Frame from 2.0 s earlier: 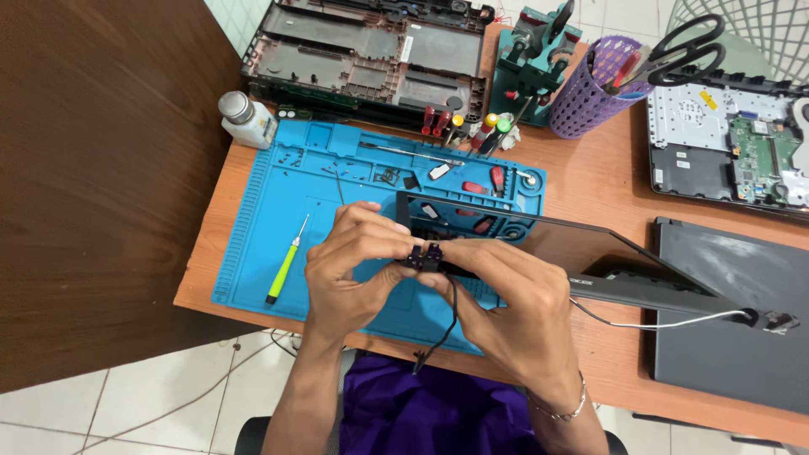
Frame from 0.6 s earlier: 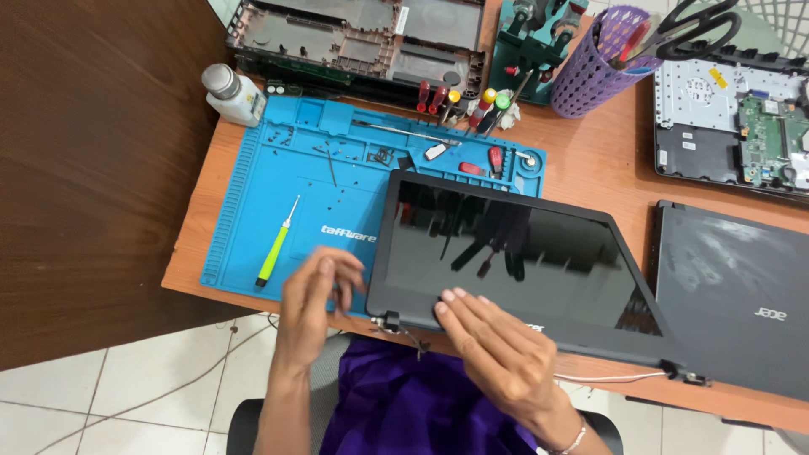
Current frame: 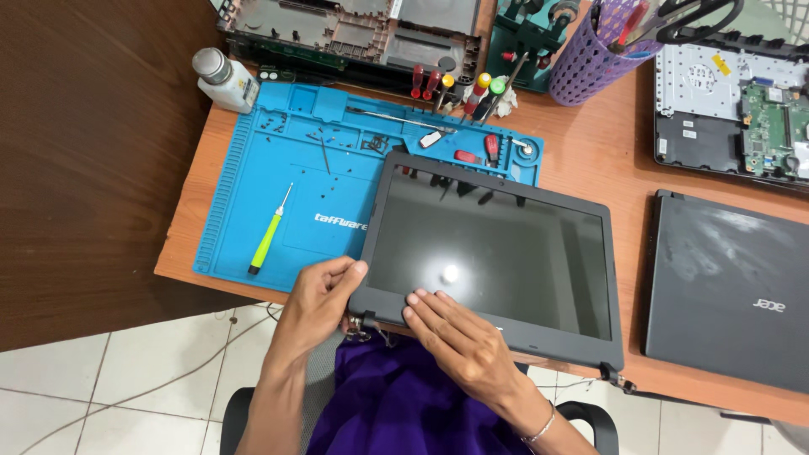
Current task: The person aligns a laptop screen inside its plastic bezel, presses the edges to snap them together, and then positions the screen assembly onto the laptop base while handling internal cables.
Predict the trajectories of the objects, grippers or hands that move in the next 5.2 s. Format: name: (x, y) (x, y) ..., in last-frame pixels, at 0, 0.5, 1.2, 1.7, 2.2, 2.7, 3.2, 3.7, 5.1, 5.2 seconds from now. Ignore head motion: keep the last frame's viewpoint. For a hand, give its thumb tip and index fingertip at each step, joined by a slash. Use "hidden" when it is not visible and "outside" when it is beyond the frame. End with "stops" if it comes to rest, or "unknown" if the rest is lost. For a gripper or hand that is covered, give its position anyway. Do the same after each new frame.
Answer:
left hand: (364, 262)/(371, 286) (371, 242)/(371, 254) (378, 204)/(375, 221) (384, 187)/(380, 201) (379, 181)/(376, 200) (379, 183)/(376, 207) (386, 150)/(383, 178) (394, 139)/(385, 158) (555, 188)/(537, 183) (570, 192)/(555, 183)
right hand: (427, 325)/(409, 305) (425, 326)/(411, 306) (424, 330)/(412, 311) (423, 330)/(412, 313) (479, 291)/(487, 258) (615, 207)/(610, 199) (628, 203)/(609, 206) (627, 205)/(607, 202) (621, 201)/(602, 200) (620, 201)/(601, 200)

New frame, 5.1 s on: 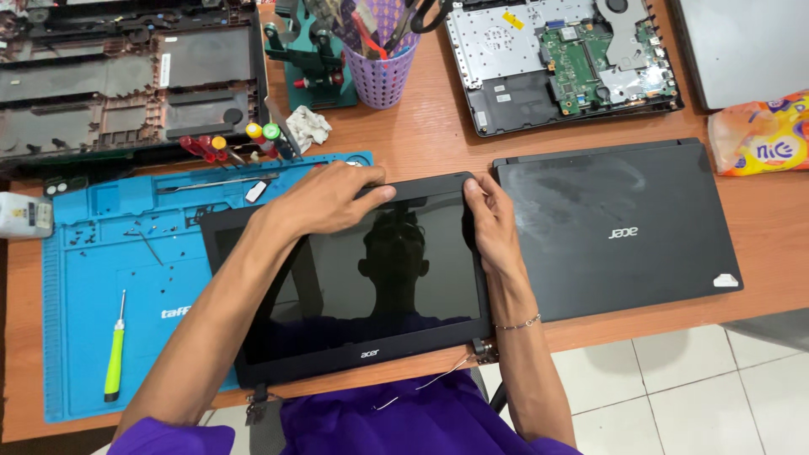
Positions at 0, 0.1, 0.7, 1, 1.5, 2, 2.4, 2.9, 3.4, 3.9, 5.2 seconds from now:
black Acer laptop screen assembly: (355, 273) (354, 272) (350, 275) (357, 271) (355, 274) (355, 279) (355, 278) (338, 282) (342, 259) (347, 248) (350, 245)
left hand: (393, 195)/(383, 192) (410, 193)/(401, 185) (455, 181)/(437, 183) (371, 190)/(353, 197) (212, 212)/(215, 229) (206, 243)/(219, 259) (220, 308)/(226, 314) (193, 311)/(208, 315) (208, 274)/(213, 278) (221, 260)/(224, 272) (235, 319)/(225, 321)
right hand: (470, 180)/(455, 184) (468, 181)/(454, 184) (466, 186)/(452, 179) (461, 194)/(453, 174) (463, 190)/(452, 174) (463, 194)/(451, 179) (463, 194)/(451, 189) (462, 246)/(452, 243) (462, 245)/(466, 227) (460, 228)/(468, 212) (470, 275)/(475, 254)

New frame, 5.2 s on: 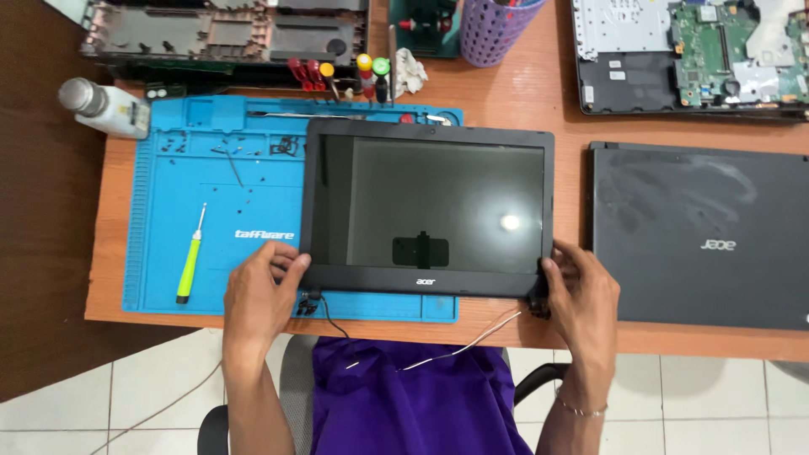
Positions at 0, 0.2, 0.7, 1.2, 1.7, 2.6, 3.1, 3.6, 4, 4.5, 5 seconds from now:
black Acer laptop screen assembly: (429, 205) (427, 205) (428, 212) (423, 218) (428, 210) (418, 209) (409, 219) (404, 227) (399, 217) (408, 211) (430, 221)
left hand: (305, 256)/(294, 256) (306, 263)/(292, 260) (305, 269)/(297, 281) (299, 274)/(301, 288) (302, 252)/(298, 272) (282, 249)/(287, 242) (277, 247)/(280, 254) (270, 250)/(274, 252) (263, 247)/(270, 249) (273, 239)/(273, 248) (285, 239)/(276, 266)
right hand: (547, 260)/(555, 239) (547, 267)/(555, 252) (549, 281)/(552, 283) (548, 281)/(546, 284) (551, 278)/(545, 280) (549, 268)/(546, 253) (545, 260)/(537, 260) (552, 263)/(539, 246) (549, 281)/(542, 251) (540, 282)/(550, 238) (574, 241)/(559, 229)

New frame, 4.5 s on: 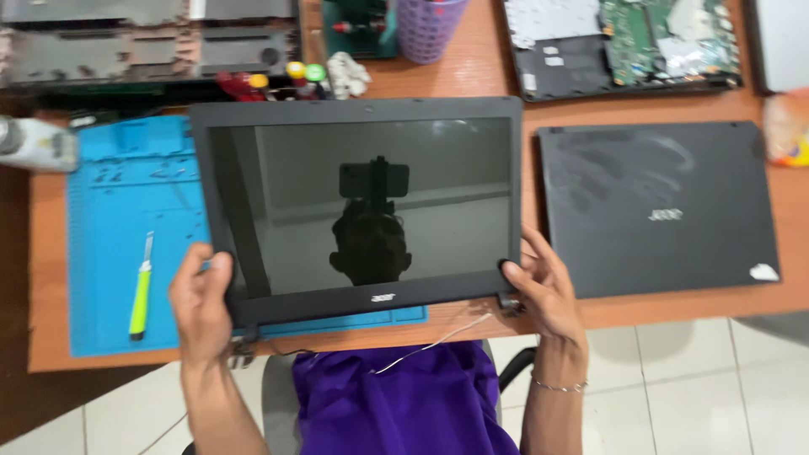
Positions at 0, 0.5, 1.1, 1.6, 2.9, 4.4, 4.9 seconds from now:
black Acer laptop screen assembly: (367, 211) (390, 219) (379, 242) (377, 249) (383, 252) (393, 229) (387, 228)
left hand: (226, 256)/(228, 265) (239, 255)/(233, 283) (223, 221)/(228, 247) (213, 180)/(223, 198) (334, 171)/(318, 178) (474, 148)/(448, 153) (515, 149)/(498, 149)
right hand: (506, 268)/(512, 223) (534, 224)/(519, 213) (520, 229)/(505, 221) (511, 222)/(493, 219) (520, 222)/(501, 220) (519, 219)/(501, 215) (513, 219)/(497, 219)

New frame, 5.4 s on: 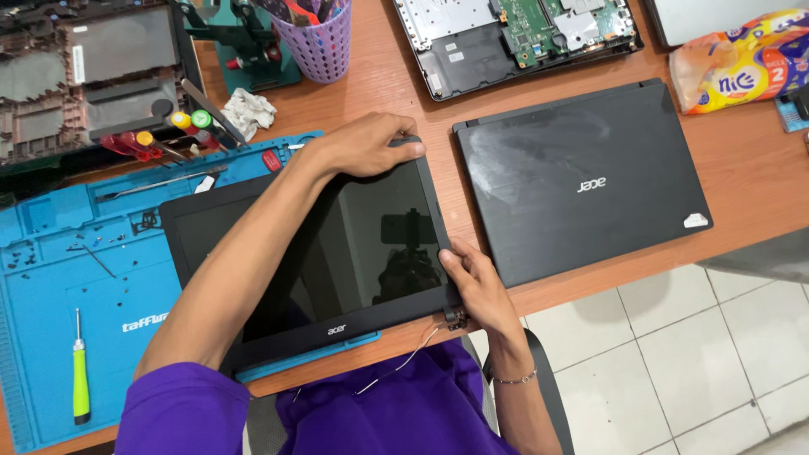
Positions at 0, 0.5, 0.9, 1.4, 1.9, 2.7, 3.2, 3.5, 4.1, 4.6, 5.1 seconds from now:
black Acer laptop screen assembly: (316, 254) (315, 253) (316, 245) (303, 259) (301, 267) (300, 266) (301, 263) (302, 267) (322, 260) (295, 273) (302, 271)
left hand: (422, 150)/(412, 147) (420, 149)/(407, 142) (393, 271)/(398, 247) (398, 335)/(404, 309) (418, 337)/(410, 315) (401, 334)/(402, 315) (393, 336)/(394, 323) (365, 347)/(368, 334) (279, 359)/(277, 353) (238, 371)/(241, 365) (235, 357)/(234, 360)
right hand: (443, 251)/(434, 243) (450, 273)/(439, 271) (451, 272)/(436, 259) (453, 273)/(447, 229) (491, 276)/(479, 252) (445, 331)/(454, 306) (436, 317)/(442, 302) (437, 311)/(447, 298) (446, 307)/(462, 294) (450, 302)/(466, 278) (456, 286)/(474, 273)

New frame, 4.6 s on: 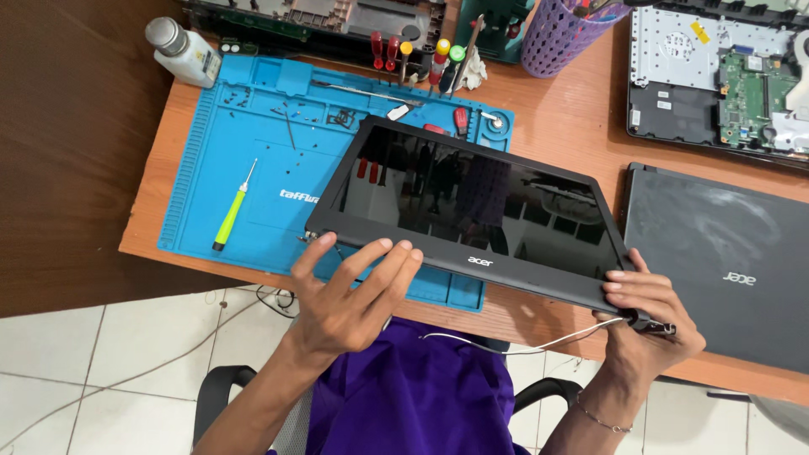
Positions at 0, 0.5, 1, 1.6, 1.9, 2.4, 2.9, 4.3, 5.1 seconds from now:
black Acer laptop screen assembly: (475, 212) (481, 213) (489, 212) (486, 211) (481, 217) (473, 227) (474, 231) (451, 242) (452, 230)
left hand: (404, 265)/(414, 259) (404, 254)/(408, 253) (241, 222)/(284, 226) (331, 214)/(335, 249) (330, 226)/(320, 258) (328, 235)/(324, 260) (330, 250)/(331, 275) (329, 217)/(321, 245) (336, 185)/(335, 202)
right hand: (589, 303)/(611, 290) (601, 293)/(622, 289) (614, 285)/(633, 288) (608, 290)/(625, 291) (589, 322)/(612, 308) (574, 340)/(595, 322) (611, 323)/(633, 279) (577, 274)/(571, 265) (581, 244)/(575, 255)

